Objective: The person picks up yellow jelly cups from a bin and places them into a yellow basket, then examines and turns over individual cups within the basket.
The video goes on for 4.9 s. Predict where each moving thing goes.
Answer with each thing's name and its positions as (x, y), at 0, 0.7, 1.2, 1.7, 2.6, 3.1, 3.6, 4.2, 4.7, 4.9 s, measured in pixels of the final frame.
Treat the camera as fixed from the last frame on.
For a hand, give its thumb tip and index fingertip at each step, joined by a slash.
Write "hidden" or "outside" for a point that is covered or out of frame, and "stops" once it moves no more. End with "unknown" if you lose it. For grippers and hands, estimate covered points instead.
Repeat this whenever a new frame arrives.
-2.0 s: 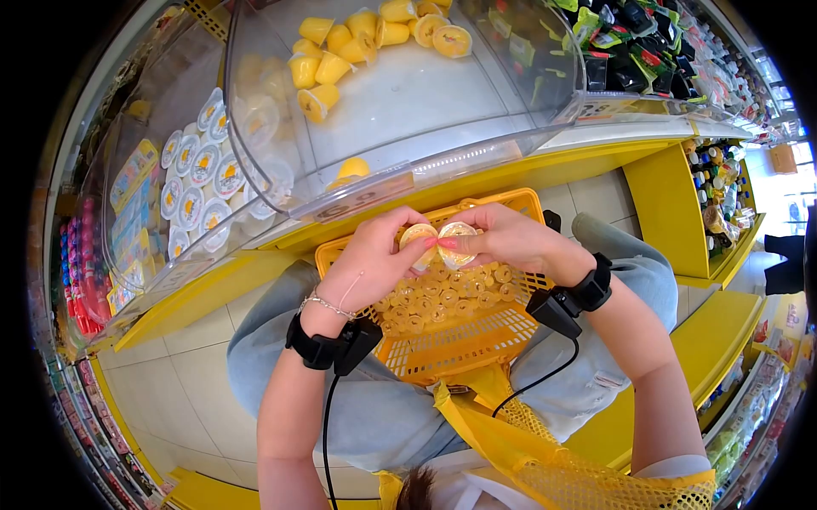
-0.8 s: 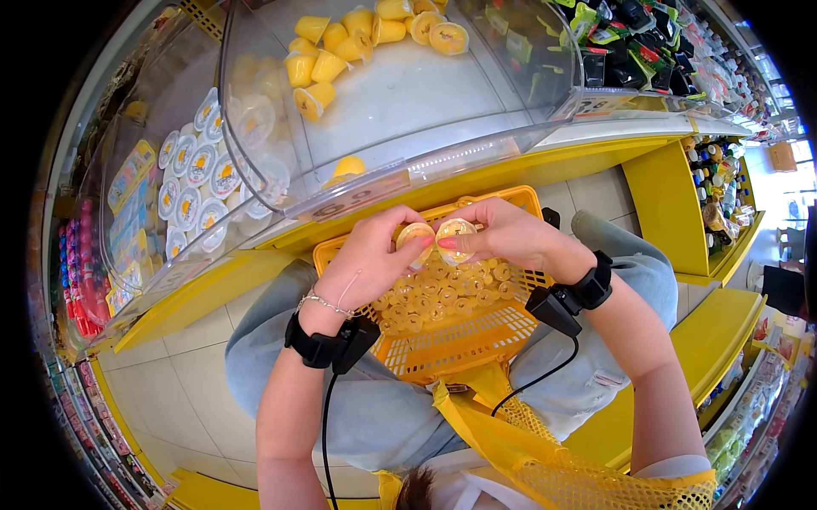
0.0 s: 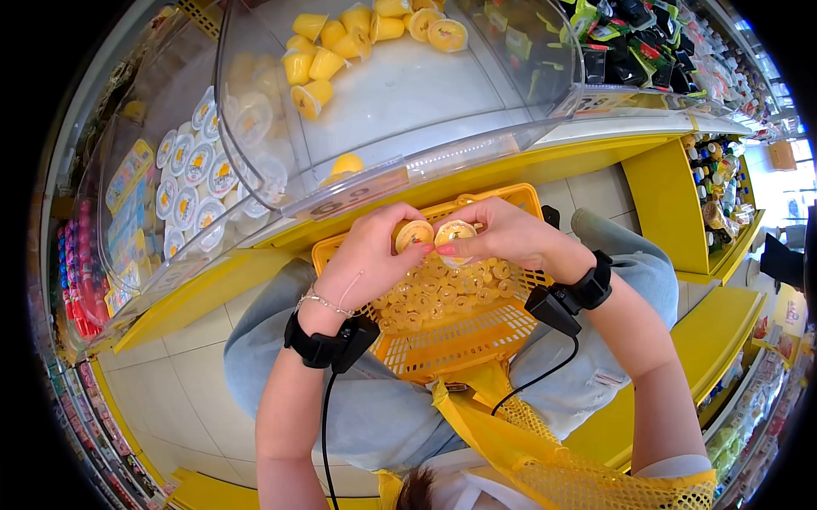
yellow jelly cup: (414, 238) (412, 238) (412, 238) (412, 239) (403, 235) (395, 241) stops
left hand: (422, 245)/(419, 228) (426, 236)/(418, 230) (425, 240)/(419, 226) (422, 246)/(419, 225) (406, 251)/(405, 221) (408, 259)/(389, 226) (408, 256)/(389, 224) (412, 253)/(395, 220) (408, 255)/(392, 222) (404, 256)/(387, 223)
right hand: (441, 251)/(431, 241) (438, 239)/(431, 240) (440, 247)/(430, 241) (442, 255)/(428, 242) (443, 263)/(437, 242) (431, 262)/(454, 250) (441, 257)/(455, 237) (446, 253)/(457, 231) (437, 247)/(445, 231) (437, 245)/(448, 228)

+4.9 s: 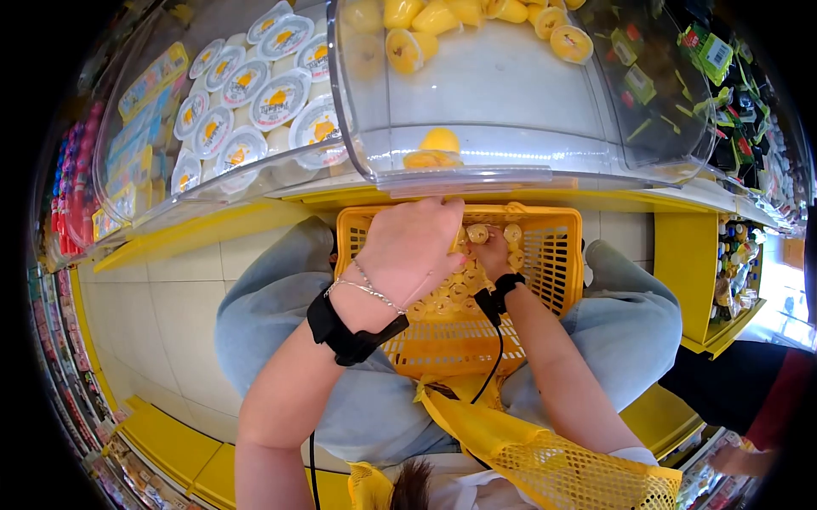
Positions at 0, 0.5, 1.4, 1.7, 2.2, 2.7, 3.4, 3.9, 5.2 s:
yellow jelly cup: (457, 238) (454, 240) (481, 246) (493, 241) (489, 243) (493, 245) (513, 230) (512, 231) hidden
left hand: (462, 259)/(451, 217) (458, 260)/(449, 219) (487, 279)/(463, 233) (493, 268)/(482, 229) (476, 264)/(468, 235) (441, 264)/(429, 238) (464, 245)/(461, 235) (463, 247)/(458, 234) (465, 273)/(446, 245)
right hand: (463, 241)/(478, 227) (463, 248)/(478, 227) (512, 230)/(495, 230) (506, 222)/(480, 212) (488, 273)/(464, 238) (488, 262)/(500, 252) (491, 245)/(496, 233) (495, 231)/(494, 224) outside/(516, 3)

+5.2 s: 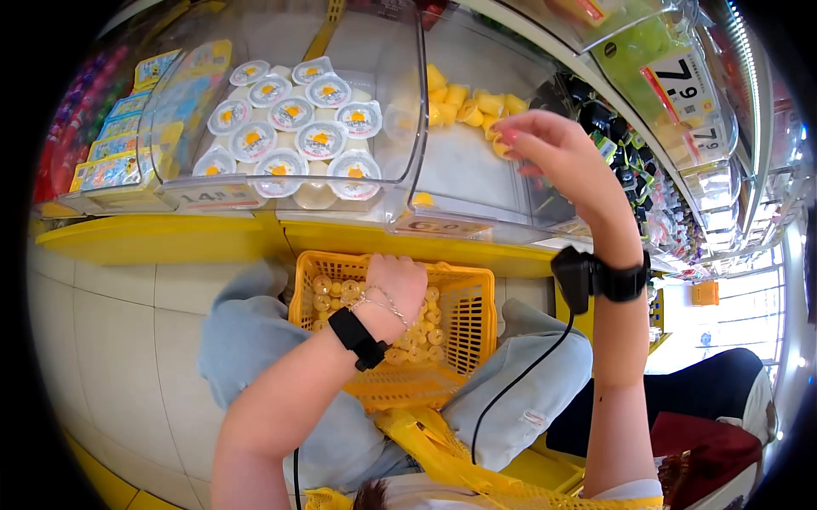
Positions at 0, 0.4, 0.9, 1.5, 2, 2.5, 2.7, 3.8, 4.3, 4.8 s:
yellow jelly cup: hidden hidden hidden (507, 108) (485, 283) (454, 283) (453, 284) (422, 261) stops
yellow jelly cup: hidden hidden hidden (510, 164) (504, 322) (437, 318) (433, 312) (424, 294) stops
yellow jelly cup: hidden hidden hidden hidden (480, 309) (461, 310) (466, 303) (449, 295) (436, 313) (430, 293)
left hand: (419, 302)/(406, 280) (413, 286)/(410, 276) (422, 296)/(410, 271) (420, 289)/(408, 271) (471, 284)/(471, 297) (439, 268)/(457, 291) (444, 259)/(457, 285) (429, 252)/(431, 262) stops
right hand: (509, 134)/(498, 130) (433, 102)/(443, 80) (391, 140)/(398, 122) (489, 136)/(483, 113) (482, 311)/(462, 285) (455, 287)/(440, 284) (464, 284)/(447, 278) (441, 295)/(440, 293) (429, 301)/(437, 311) (422, 287)/(431, 295)

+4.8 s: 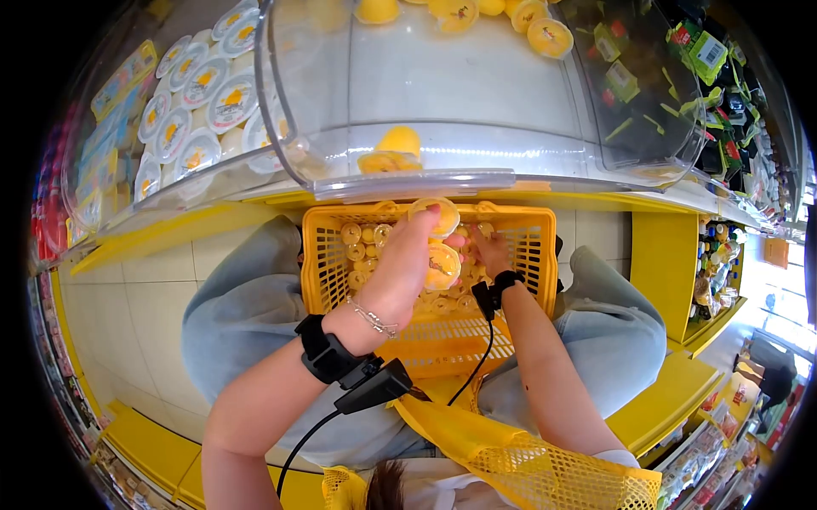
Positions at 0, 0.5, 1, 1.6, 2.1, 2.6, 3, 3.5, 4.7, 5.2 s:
yellow jelly cup: (434, 218) (433, 216) (435, 216) (448, 215) (453, 228) (470, 224) (488, 232) (504, 217) hidden hidden
yellow jelly cup: (439, 266) (438, 264) (441, 263) (453, 263) (454, 280) (438, 277) (411, 266) (414, 267) (429, 273) (431, 275)
left hand: (435, 206)/(447, 218) (433, 204)/(445, 217) (434, 205)/(447, 215) (442, 201)/(458, 212) (452, 216)/(474, 225) (458, 207)/(472, 223) (447, 214)/(449, 216) (440, 220)/(448, 213) (455, 231)/(453, 219) (459, 235)/(457, 222)
right hand: (472, 226)/(485, 233) (476, 231)/(484, 230) (476, 231)/(480, 233) (478, 235)/(481, 232) (498, 222)/(475, 222) (466, 252)/(448, 230) (477, 258)/(472, 228) (507, 231)/(516, 221) (496, 246)/(498, 240) (487, 248)/(492, 227)

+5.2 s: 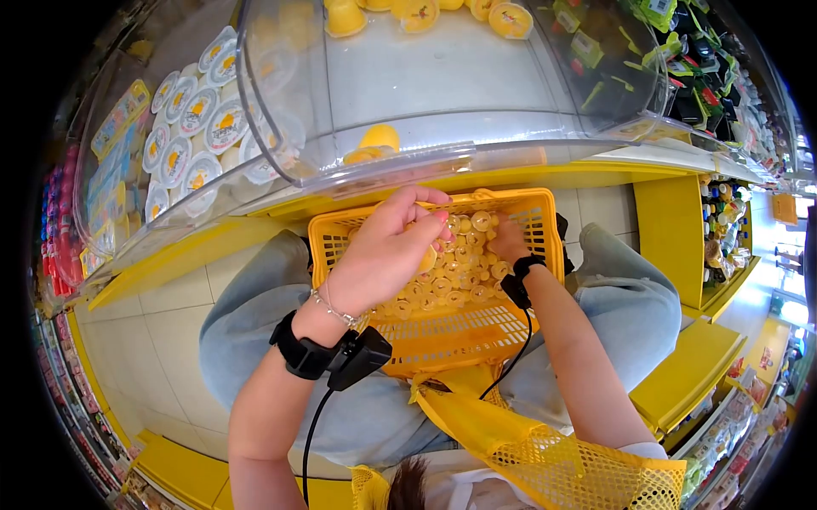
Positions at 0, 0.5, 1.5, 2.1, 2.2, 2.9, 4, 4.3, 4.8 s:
yellow jelly cup: (426, 259) (435, 245) (473, 244) (374, 267) (369, 265) hidden hidden hidden hidden
left hand: (446, 216)/(446, 206) (444, 216)/(454, 205) (470, 259)/(474, 229) (382, 266)/(368, 263) (379, 264)/(366, 261) (373, 270)/(362, 263) (438, 258)/(433, 240) (437, 271)/(429, 252) (442, 276)/(436, 259)
right hand: (491, 236)/(494, 215) (490, 235)/(492, 221) (504, 261)/(498, 231) (567, 225)/(564, 198) (563, 225)/(560, 200) (536, 231)/(538, 216) (587, 180)/(574, 154) (449, 8)/outside (409, 22)/outside

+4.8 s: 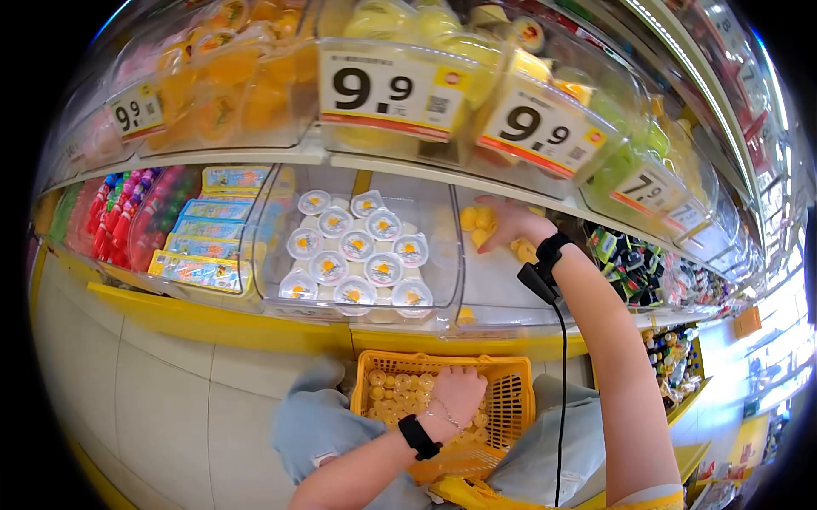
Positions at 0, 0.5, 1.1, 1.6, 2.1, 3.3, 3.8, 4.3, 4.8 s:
yellow jelly cup: hidden (490, 235) (539, 302) (514, 375) (487, 385) (492, 393) (485, 394) (485, 391) (485, 387)
left hand: (475, 394)/(473, 385) (465, 392)/(468, 386) (471, 383)/(471, 376) (490, 392)/(505, 348) (487, 383)/(490, 372) (496, 384)/(500, 381) (483, 391)/(489, 382) (481, 384)/(487, 379) (482, 381)/(479, 378)
right hand: (485, 250)/(481, 201) (493, 263)/(479, 223) (528, 298)/(521, 290) (520, 357)/(497, 365) (504, 379)/(486, 378) (496, 394)/(480, 399) (488, 398)/(484, 399) (486, 396)/(485, 400) (491, 389)/(492, 401)

